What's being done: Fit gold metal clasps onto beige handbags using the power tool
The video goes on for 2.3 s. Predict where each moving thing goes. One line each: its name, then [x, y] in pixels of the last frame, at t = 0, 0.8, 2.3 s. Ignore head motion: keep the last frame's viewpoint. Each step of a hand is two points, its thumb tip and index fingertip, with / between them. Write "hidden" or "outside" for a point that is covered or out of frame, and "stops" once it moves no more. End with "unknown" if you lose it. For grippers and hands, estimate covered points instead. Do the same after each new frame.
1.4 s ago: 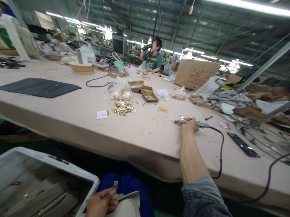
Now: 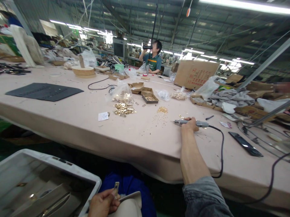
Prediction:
grey corded electric screwdriver: [191, 123] [192, 124] [127, 178]
beige handbag: [128, 208] [127, 210] outside
gold metal clasp: [116, 186] [116, 185] [118, 194]
left hand: [120, 188]/[119, 193] [120, 188]/[118, 192] [118, 196]/[121, 200]
right hand: [192, 117]/[195, 121] [191, 118]/[195, 122] [114, 172]/[119, 173]

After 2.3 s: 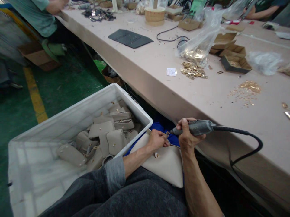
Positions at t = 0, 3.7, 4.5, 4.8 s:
grey corded electric screwdriver: [194, 128] hidden outside outside
beige handbag: [163, 160] [168, 146] [171, 146] [172, 146]
gold metal clasp: [167, 135] [166, 127] stops
left hand: [166, 136]/[169, 139] [173, 128]/[168, 134] [172, 129]/[167, 132] [173, 129]/[166, 132]

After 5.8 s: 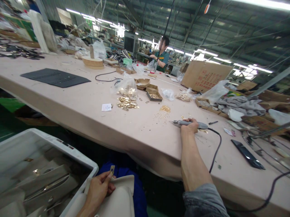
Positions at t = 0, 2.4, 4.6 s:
grey corded electric screwdriver: [191, 124] hidden [115, 171]
beige handbag: [118, 198] outside outside
gold metal clasp: [112, 169] [113, 172] [111, 180]
left hand: [115, 170]/[115, 176] [117, 171]/[117, 179] [111, 185]/[117, 179]

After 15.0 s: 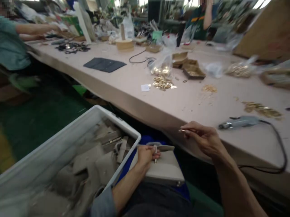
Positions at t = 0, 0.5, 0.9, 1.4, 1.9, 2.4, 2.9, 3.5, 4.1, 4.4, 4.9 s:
beige handbag: [162, 166] [157, 172] [157, 173] [156, 174] [156, 174] [155, 174] [156, 175] [157, 174] stops
gold metal clasp: [181, 131] [154, 153] [154, 155] [154, 156] [154, 156] [153, 153] [154, 151] [156, 151] [157, 149] stops
left hand: [157, 148]/[156, 149] [157, 153]/[157, 154] [157, 154]/[158, 154] [158, 155]/[157, 156] [158, 156]/[155, 157] [155, 152]/[153, 153] [153, 151]/[157, 153] [154, 150]/[157, 152] [159, 150]/[158, 153] [159, 152]/[159, 153] [159, 148]/[160, 153]
right hand: [186, 130]/[183, 128] [155, 149]/[154, 150] [154, 150]/[153, 150] [154, 149]/[154, 151] [157, 154]/[152, 154] [155, 155]/[154, 158] [155, 153]/[157, 160] [156, 151]/[158, 159] [159, 147]/[159, 150] stops

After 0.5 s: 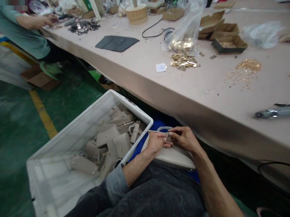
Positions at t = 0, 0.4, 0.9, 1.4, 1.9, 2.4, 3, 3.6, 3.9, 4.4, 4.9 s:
right hand: [170, 134]/[169, 134] [169, 134]/[168, 134] [169, 133]/[168, 135] [172, 138]/[166, 137] [169, 139]/[168, 142] [169, 137]/[172, 143] [171, 135]/[172, 143] [174, 132]/[173, 135] stops

